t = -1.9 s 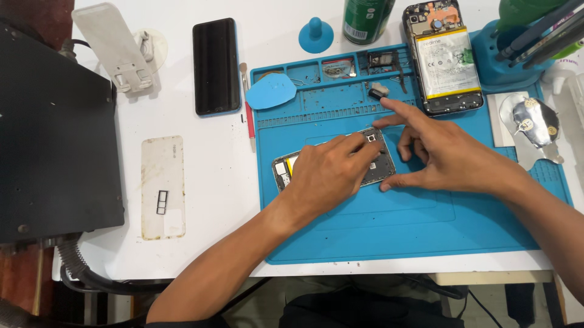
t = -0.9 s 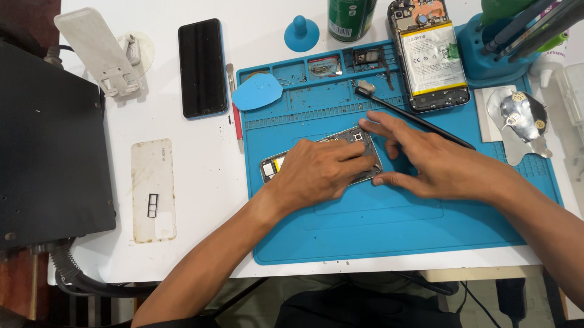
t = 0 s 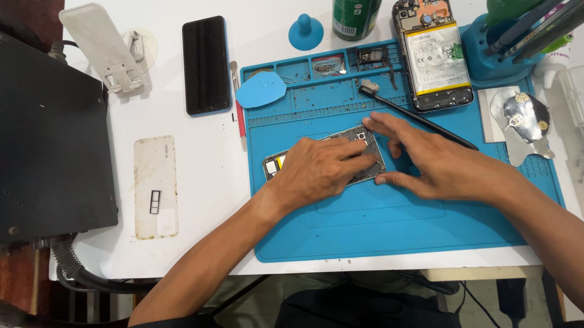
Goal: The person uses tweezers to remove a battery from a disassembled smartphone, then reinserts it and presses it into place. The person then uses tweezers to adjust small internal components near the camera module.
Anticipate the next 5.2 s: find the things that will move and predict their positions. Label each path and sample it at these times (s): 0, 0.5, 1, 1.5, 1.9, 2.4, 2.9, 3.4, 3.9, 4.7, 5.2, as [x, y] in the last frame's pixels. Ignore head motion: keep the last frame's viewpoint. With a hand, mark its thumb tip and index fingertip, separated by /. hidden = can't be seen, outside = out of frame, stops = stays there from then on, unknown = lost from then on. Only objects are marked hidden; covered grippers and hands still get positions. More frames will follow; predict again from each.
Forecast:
right hand: [379, 188]/[367, 112] [380, 189]/[370, 110] [383, 186]/[373, 110] [386, 186]/[375, 107] [384, 188]/[375, 109] [389, 183]/[376, 108] [388, 153]/[380, 104] stops

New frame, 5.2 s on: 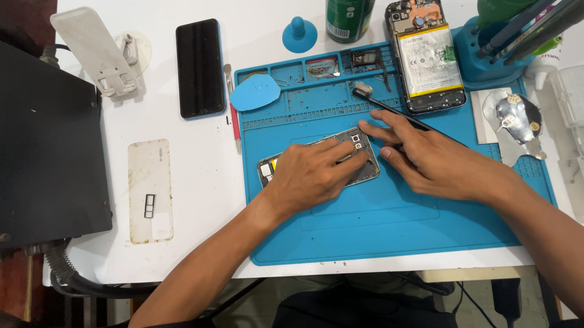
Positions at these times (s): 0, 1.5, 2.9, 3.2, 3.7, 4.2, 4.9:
disassembled smartphone with black inner cover: [318, 163] [319, 164] [318, 167] [321, 171] [324, 180] stops
left hand: [355, 168]/[363, 156] [351, 159]/[355, 145] [335, 171]/[308, 144] [334, 180]/[306, 157] [342, 185]/[314, 163] [341, 183]/[321, 164] [345, 183]/[324, 159]
right hand: [383, 155]/[373, 110] [390, 179]/[379, 166] [371, 195]/[363, 114] [373, 199]/[358, 113] [372, 153]/[367, 145] [379, 150]/[371, 143] [378, 149]/[378, 152]

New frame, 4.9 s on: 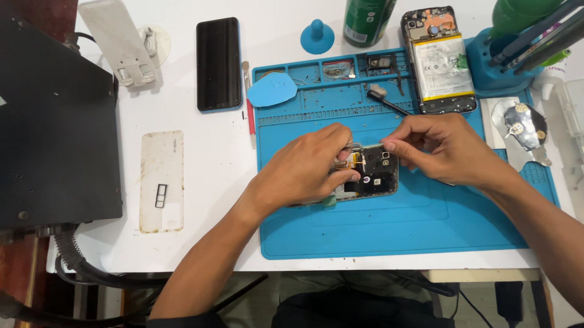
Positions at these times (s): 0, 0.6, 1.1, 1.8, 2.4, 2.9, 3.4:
right hand: [389, 149]/[388, 152] [388, 151]/[386, 153] [389, 143]/[385, 149] [380, 147]/[385, 151] [385, 137]/[385, 151] [391, 133]/[382, 146] [384, 143]/[387, 153]

